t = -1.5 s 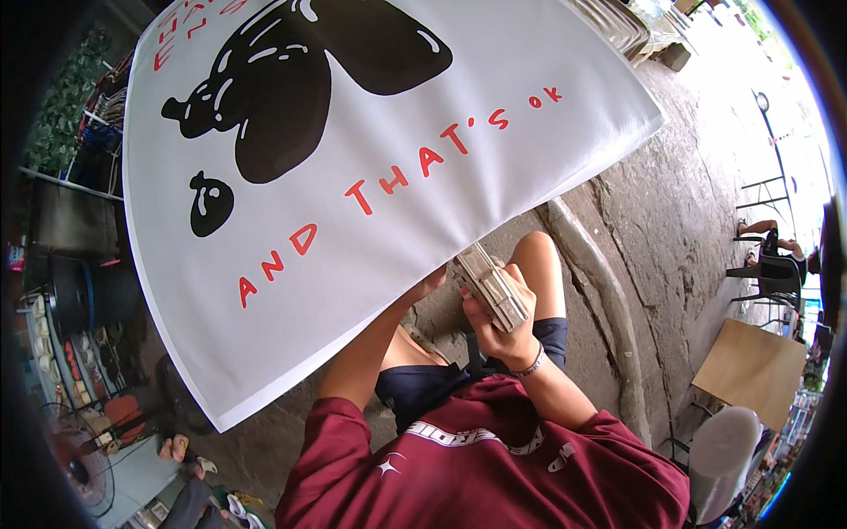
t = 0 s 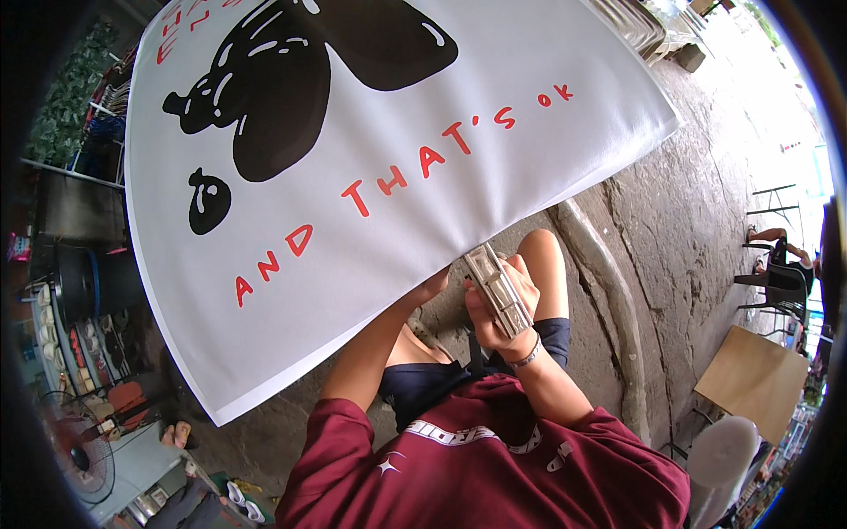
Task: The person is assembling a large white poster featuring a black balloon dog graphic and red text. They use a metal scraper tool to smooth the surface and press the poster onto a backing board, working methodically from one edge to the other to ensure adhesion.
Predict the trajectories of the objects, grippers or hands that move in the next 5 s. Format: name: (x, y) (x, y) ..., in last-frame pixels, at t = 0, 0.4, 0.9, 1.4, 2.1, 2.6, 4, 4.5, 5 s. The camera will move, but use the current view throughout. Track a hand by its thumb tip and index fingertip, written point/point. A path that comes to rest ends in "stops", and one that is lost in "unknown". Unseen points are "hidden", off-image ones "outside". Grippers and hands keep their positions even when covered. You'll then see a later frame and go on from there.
white balloon dog poster with wooden backing board: (314, 46) (314, 45) (313, 45) (312, 46) (312, 44) (313, 45) (369, 25) (339, 39) (316, 47)
metal staple gun: (498, 290) (498, 291) (498, 291) (497, 290) (497, 291) (496, 292) (602, 258) (679, 71) (593, 1)
left hand: (442, 251)/(442, 223) (443, 249)/(436, 220) (439, 247)/(436, 222) (437, 247)/(435, 222) (435, 244)/(441, 220) (435, 245)/(441, 221) (454, 227)/(430, 197) (422, 229)/(411, 195) (451, 276)/(440, 256)
right hand: (463, 296)/(477, 286) (464, 297)/(477, 288) (464, 299)/(477, 288) (469, 292)/(472, 285) (459, 288)/(481, 287) (459, 290)/(478, 287) (599, 263)/(588, 277) (674, 92)/(683, 85) (596, 13)/outside

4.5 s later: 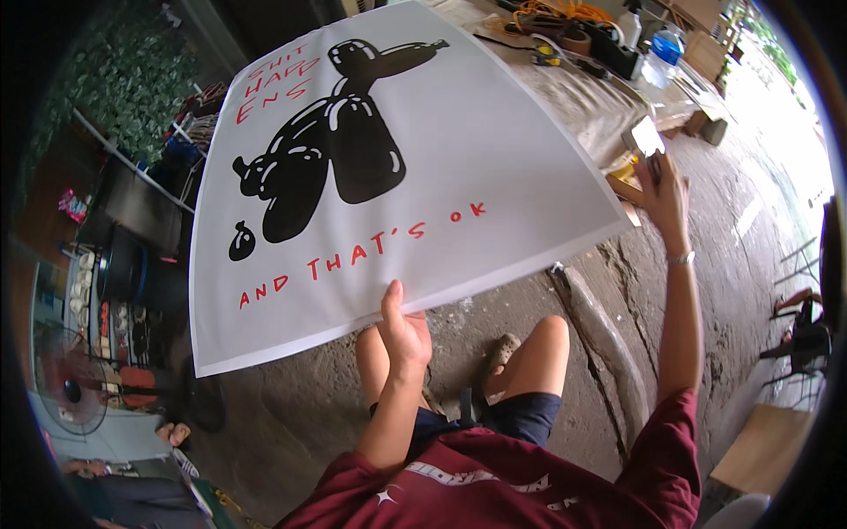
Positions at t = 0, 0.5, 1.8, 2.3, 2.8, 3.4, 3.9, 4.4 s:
white balloon dog poster with wooden backing board: (351, 145) (350, 140) (344, 124) (266, 128) (222, 67) (692, 380) (690, 379) (544, 409)
metal staple gun: (644, 143) (576, 90) hidden hidden hidden hidden hidden hidden
left hand: (391, 281)/(394, 259) (413, 323)/(418, 312) (178, 152)/(183, 192) (74, 121)/(60, 202) unknown
right hand: (639, 165)/(652, 156) (579, 102)/(592, 81) (487, 90)/(497, 109) (411, 92)/(403, 99) (394, 122)/(380, 139) (479, 217)/(464, 233) (467, 221)/(455, 236) (444, 228)/(433, 240)

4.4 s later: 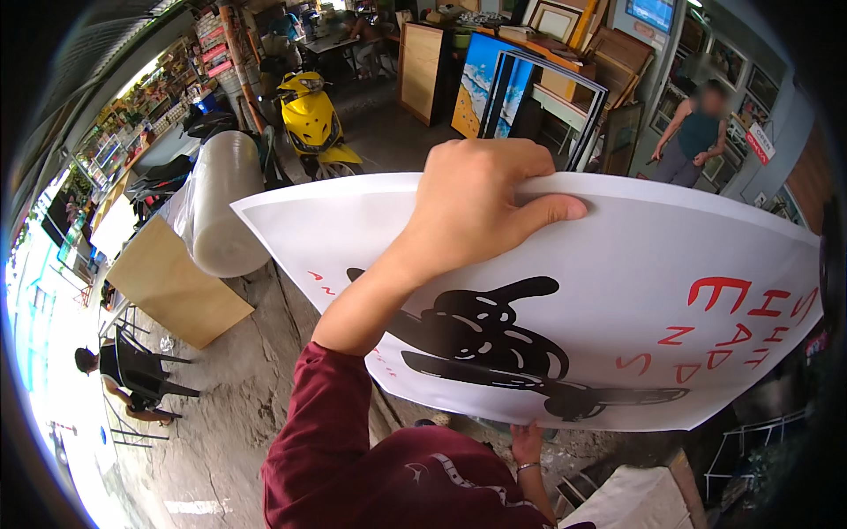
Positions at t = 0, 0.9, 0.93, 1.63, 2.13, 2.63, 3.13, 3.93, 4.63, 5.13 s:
white balloon dog poster with wooden backing board: (536, 333) (595, 348) (595, 351) (592, 352) (583, 361) (570, 362) (615, 403) (507, 371) (538, 377) (564, 373)
left hand: (579, 214)/(540, 188) (712, 281)/(691, 252) (713, 282)/(692, 253) (720, 303)/(697, 270) (698, 323)/(667, 287) (700, 351)/(689, 338) (654, 355)/(639, 347) (562, 364)/(552, 354) (579, 354)/(577, 350) (574, 326)/(570, 321)
right hand: (534, 421)/(536, 414) (560, 420)/(559, 412) (560, 420)/(560, 412) (550, 419)/(549, 410) (557, 417)/(555, 409) (541, 399)/(532, 395) (639, 393)/(644, 391) (643, 403)/(652, 380) (712, 409)/(715, 404) (723, 368)/(724, 368)

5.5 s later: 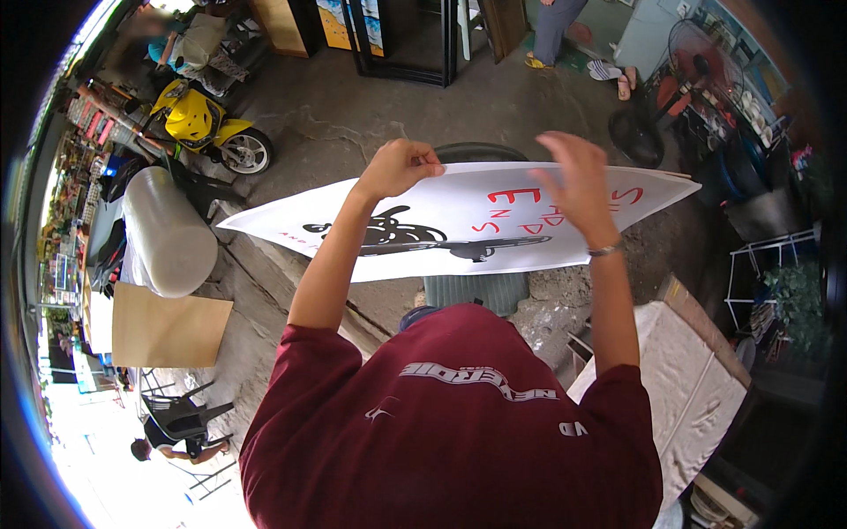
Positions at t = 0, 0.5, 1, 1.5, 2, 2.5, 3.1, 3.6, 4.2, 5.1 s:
white balloon dog poster with wooden backing board: (443, 227) (436, 227) (416, 234) (424, 252) (453, 242) (489, 260) (502, 262) (441, 261) (418, 280) (463, 264)
metal staple gun: hidden hidden hidden hidden hidden (564, 499) hidden hidden hidden (512, 326)
left hand: (439, 172)/(433, 170) (454, 181)/(449, 178) (460, 188)/(451, 182) (474, 225)/(469, 214) (473, 224)/(459, 217) (454, 220)/(454, 222) (474, 258)/(469, 261) (493, 256)/(475, 248) (511, 265)/(494, 261) (491, 273)/(473, 271)
right hand: (539, 165)/(548, 145) (543, 179)/(549, 181) (475, 185)/(482, 186) (489, 212)/(495, 215) (487, 207)/(493, 208) (600, 348)/(594, 352) (554, 489)/(550, 496) (579, 348)/(579, 348) (579, 288)/(576, 290) (500, 349)/(516, 355)

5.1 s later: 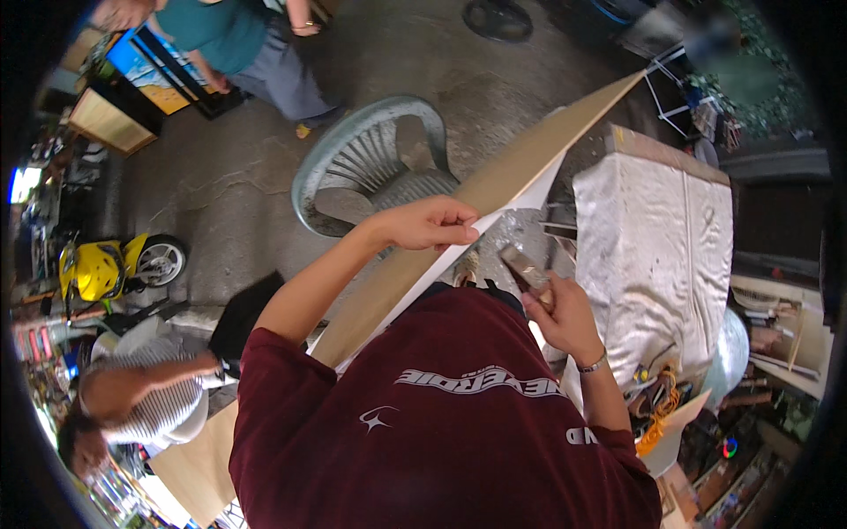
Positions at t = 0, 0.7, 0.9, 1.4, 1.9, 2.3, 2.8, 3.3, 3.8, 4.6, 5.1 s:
white balloon dog poster with wooden backing board: (443, 245) (444, 240) (443, 241) (436, 237) (404, 219) (426, 203) (408, 178) (387, 152) (379, 220) (403, 240) (405, 257)
metal staple gun: (527, 274) (504, 268) (503, 266) (526, 262) (630, 297) (635, 305) (635, 305) hidden hidden hidden hidden
left hand: (477, 238)/(456, 245) (483, 237)/(466, 251) (483, 236)/(461, 246) (470, 223)/(447, 231) (407, 159)/(395, 151) (411, 138)/(407, 125) unknown
right hand: (524, 298)/(540, 292) (505, 294)/(526, 291) (505, 294)/(528, 293) (523, 269)/(539, 300) (620, 294)/(627, 311) (600, 272)/(615, 276) (492, 172)/(485, 169) (610, 35)/(601, 20) (363, 190)/(373, 169) (396, 197)/(404, 195) (404, 205)/(410, 205)

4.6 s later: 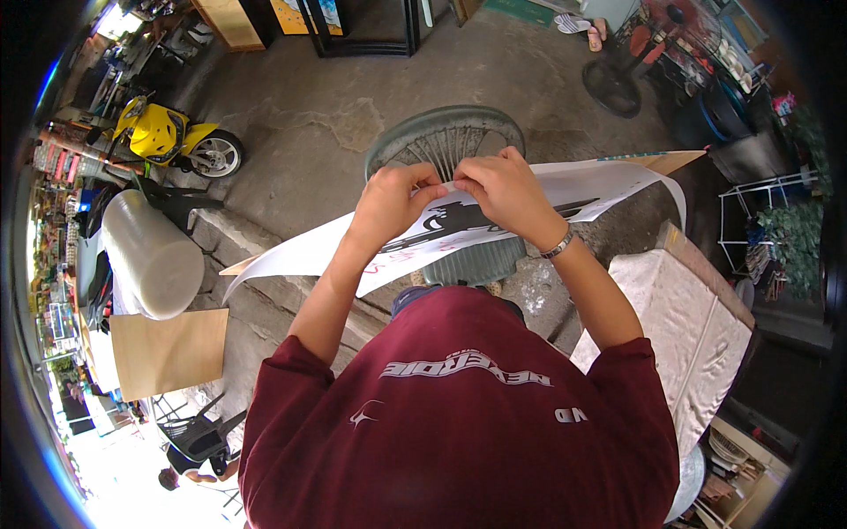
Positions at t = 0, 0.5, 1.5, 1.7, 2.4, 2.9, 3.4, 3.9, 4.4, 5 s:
white balloon dog poster with wooden backing board: (450, 222) (444, 238) (479, 227) (476, 232) (466, 230) (481, 252) (473, 257) (460, 242) (464, 215) (466, 230)
metal staple gun: hidden hidden (622, 387) (611, 400) (614, 414) (487, 292) (467, 269) (533, 307) (631, 378) hidden
left hand: (444, 191)/(434, 187) (449, 211)/(441, 204) (425, 207)/(420, 204) (443, 216)/(424, 215) (453, 235)/(441, 243) (471, 268)/(446, 266) (474, 280)/(453, 279) (471, 252)/(448, 254) (474, 208)/(496, 177) (564, 178)/(559, 158)
right hand: (461, 183)/(468, 185) (464, 195)/(469, 197) (607, 396)/(615, 402) (606, 402)/(599, 408) (622, 402)/(616, 405) (472, 355)/(495, 343) (462, 343)/(485, 339) (548, 343)/(530, 358) (622, 382)/(628, 398) (579, 221)/(623, 202)

